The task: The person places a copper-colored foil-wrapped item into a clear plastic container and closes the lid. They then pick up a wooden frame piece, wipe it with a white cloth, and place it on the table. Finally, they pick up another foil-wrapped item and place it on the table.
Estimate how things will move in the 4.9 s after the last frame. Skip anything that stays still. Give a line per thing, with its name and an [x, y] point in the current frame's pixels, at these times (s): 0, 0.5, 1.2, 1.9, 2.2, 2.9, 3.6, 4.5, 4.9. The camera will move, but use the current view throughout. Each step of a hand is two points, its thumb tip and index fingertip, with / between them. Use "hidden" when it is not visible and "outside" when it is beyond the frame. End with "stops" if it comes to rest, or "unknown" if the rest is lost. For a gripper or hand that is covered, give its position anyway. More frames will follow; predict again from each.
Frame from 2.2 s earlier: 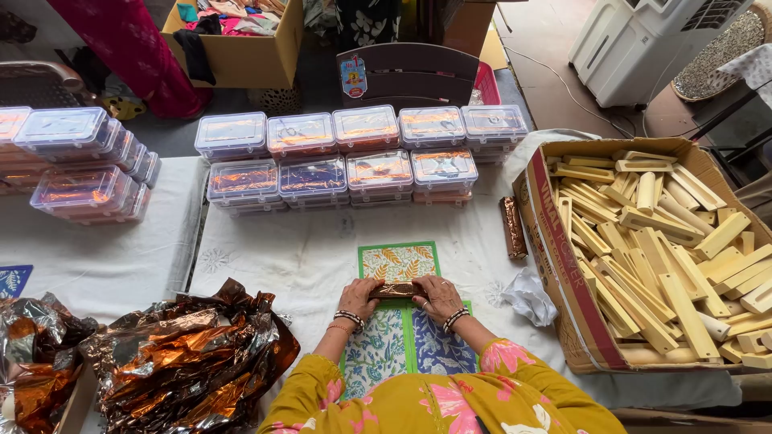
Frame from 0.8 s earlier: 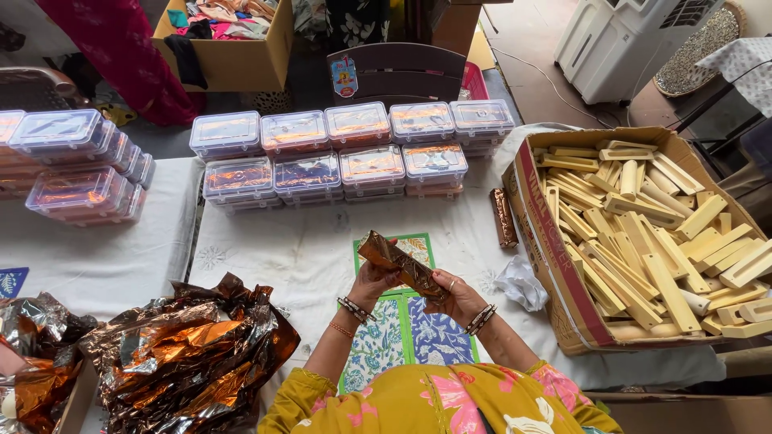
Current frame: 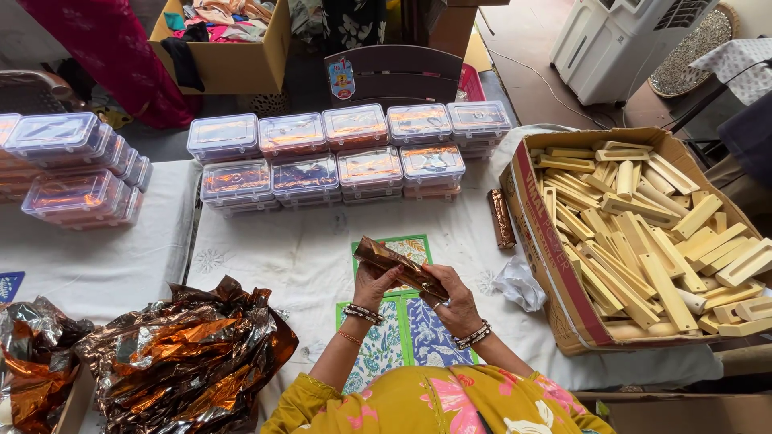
copper foil-wrapped bar: [402, 268] [406, 273] [403, 272] [409, 267] [466, 224] [487, 223] [494, 224] stops
white wiping cloth: [519, 285] [519, 285] [519, 285] [519, 285] [519, 285] [507, 280] [499, 276] [516, 282] [516, 282]
left hand: [399, 268]/[384, 245] [376, 265]/[371, 255] [402, 284]/[400, 260] [385, 274]/[379, 250] [382, 319]/[378, 310] stops
right hand: [422, 296]/[424, 266] [443, 284]/[433, 270] [442, 280]/[427, 275] [438, 292]/[437, 268] [480, 250]/[478, 243] [494, 240]/[491, 243] [508, 266]/[509, 263] [505, 310]/[515, 294] [505, 310]/[515, 294]

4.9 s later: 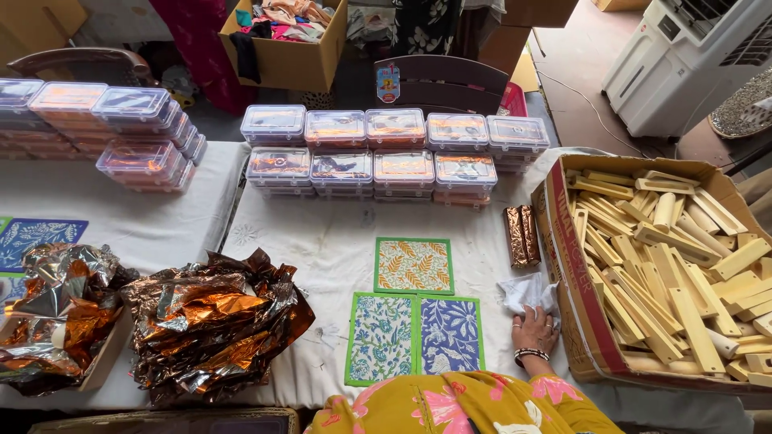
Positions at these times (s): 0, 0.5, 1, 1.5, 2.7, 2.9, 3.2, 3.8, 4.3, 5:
white wiping cloth: [528, 293] [528, 293] [529, 295] [490, 282] [491, 250] [491, 217] [472, 270] [457, 255] [430, 226] [449, 233]
clear plastic container: hidden hidden [80, 407] [378, 272] [474, 274] [480, 286] [442, 258] [431, 253] [434, 274] [412, 255]
right hand: [514, 320]/[526, 306] [518, 319]/[529, 305] [531, 318]/[539, 290] [495, 291]/[494, 290] [474, 272]/[477, 244] [496, 232]/[503, 210] [476, 265]/[459, 261] [455, 268]/[467, 250] [434, 241]/[440, 221] [441, 247]/[438, 242]

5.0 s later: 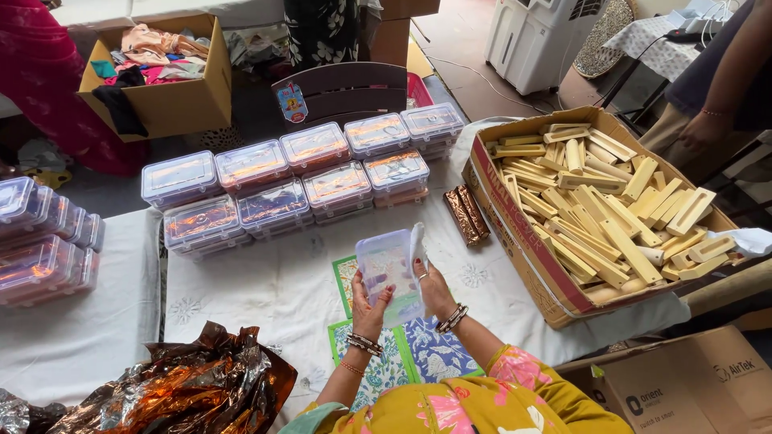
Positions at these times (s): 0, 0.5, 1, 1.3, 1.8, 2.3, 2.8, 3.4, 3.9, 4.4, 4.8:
white wiping cloth: [417, 245] [387, 280] [413, 278] [454, 283] [469, 309] [438, 282] [405, 260] [380, 292] [405, 281] [407, 276] [426, 298]
clear plastic container: [390, 278] [407, 338] [426, 338] [439, 343] [435, 341] [406, 315] [402, 310] [405, 302] [400, 319] [407, 318] [377, 291]
left hand: [388, 288]/[361, 267] [394, 329]/[393, 297] [421, 361]/[412, 338] [422, 359]/[409, 348] [415, 344]/[398, 335] [390, 315]/[383, 306] [379, 308]/[378, 298] [370, 299]/[373, 292] [373, 312]/[376, 302] [368, 310]/[376, 302] [345, 296]/[350, 286]
right hand: [416, 261]/[408, 256] [399, 286]/[401, 288] [418, 289]/[423, 289] [455, 290]/[458, 291] [467, 305]/[462, 311] [445, 273]/[457, 246] [406, 283]/[401, 260] [382, 307]/[372, 282] [416, 276]/[410, 274] [426, 268]/[410, 268] [426, 274]/[411, 267]

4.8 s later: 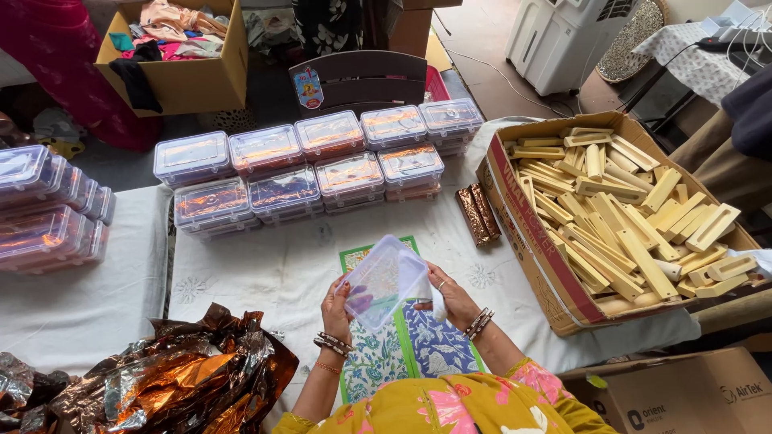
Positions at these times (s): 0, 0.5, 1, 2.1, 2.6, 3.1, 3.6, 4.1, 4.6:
white wiping cloth: [432, 294] [419, 286] [419, 274] [366, 277] [419, 275] [431, 311] [420, 323] [418, 317] [372, 293]
clear plastic container: [382, 283] [400, 284] [413, 309] [390, 277] [394, 301] [389, 288] [374, 276] [346, 284] [399, 292]
left hand: [350, 285]/[356, 276] [405, 317]/[387, 286] [390, 304]/[388, 286] [365, 282]/[360, 277] [374, 296]/[371, 288] [361, 288]/[346, 269] [349, 283]/[332, 269] [324, 291]/[305, 283] [373, 296]/[355, 281]
right hand: [433, 270]/[418, 261] [414, 286]/[420, 267] [423, 272]/[424, 273] [383, 311]/[378, 280] [418, 262]/[415, 248] [424, 266]/[417, 257] [422, 276]/[414, 277] [431, 343]/[421, 326] [383, 327]/[379, 298]

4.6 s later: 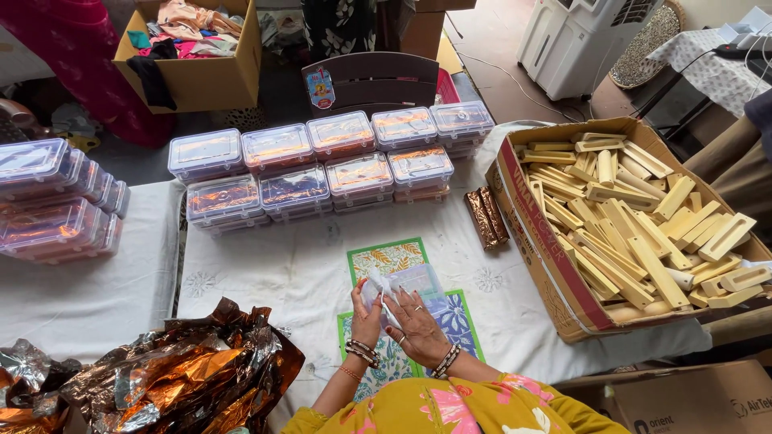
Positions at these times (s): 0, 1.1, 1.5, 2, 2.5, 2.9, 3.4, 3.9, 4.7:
white wiping cloth: [379, 293] [438, 250] [425, 292] [440, 272] [364, 286] [410, 248] [422, 250] [417, 275] [416, 281]
clear plastic container: [405, 293] [409, 290] [389, 274] [413, 311] [399, 283] [382, 294] [403, 309] [389, 274] [395, 317]
left hand: [379, 297]/[362, 281] [397, 316]/[384, 294] [393, 304]/[379, 289] [388, 316]/[382, 292] [370, 301]/[366, 287] [361, 302]/[357, 288] [370, 305]/[361, 281] [366, 295]/[349, 283] [368, 301]/[365, 283]
right hand: [389, 327]/[385, 298] [444, 263]/[436, 261] [418, 293]/[414, 283] [442, 273]/[437, 273] [382, 315]/[379, 284] [416, 277]/[418, 254] [442, 260]/[426, 255] [427, 278]/[417, 271] [410, 298]/[417, 288]

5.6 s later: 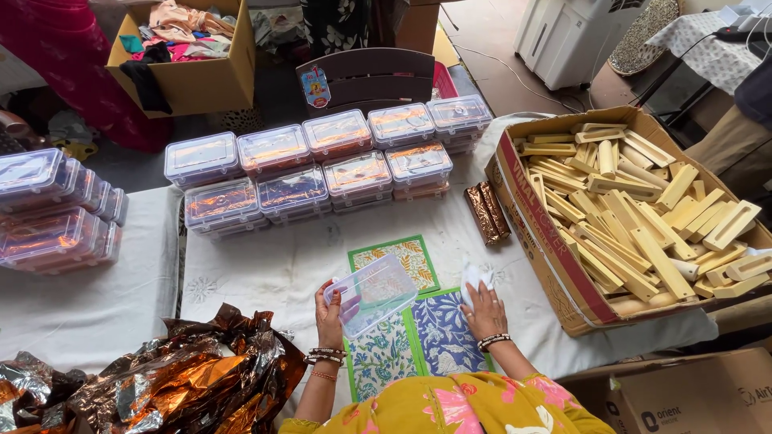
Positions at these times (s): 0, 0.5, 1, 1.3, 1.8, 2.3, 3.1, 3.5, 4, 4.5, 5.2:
white wiping cloth: [474, 278] [477, 292] [477, 284] [475, 286] [486, 289] [481, 290] [477, 290] [440, 288] [432, 231] [442, 230] [464, 227]
clear plastic container: [370, 294] [374, 321] [377, 314] [368, 310] [378, 299] [382, 318] [381, 318] [410, 298] [428, 289] [434, 283] [444, 264]
left hand: [337, 292]/[335, 282] [351, 321]/[345, 312] [352, 315]/[347, 306] [344, 308]/[342, 304] [361, 309]/[350, 304] [363, 326]/[355, 320] [362, 326]/[355, 320] [389, 306]/[376, 296] [410, 292]/[398, 279] [396, 277]/[393, 268] [428, 287]/[404, 271]
right hand: [462, 304]/[467, 280] [460, 320]/[465, 296] [460, 316]/[467, 292] [462, 303]/[469, 285] [475, 321]/[470, 301] [481, 313]/[475, 303] [478, 305]/[477, 299] [439, 295]/[437, 284] [441, 253]/[435, 231] [461, 240]/[448, 231] [479, 240]/[459, 232]

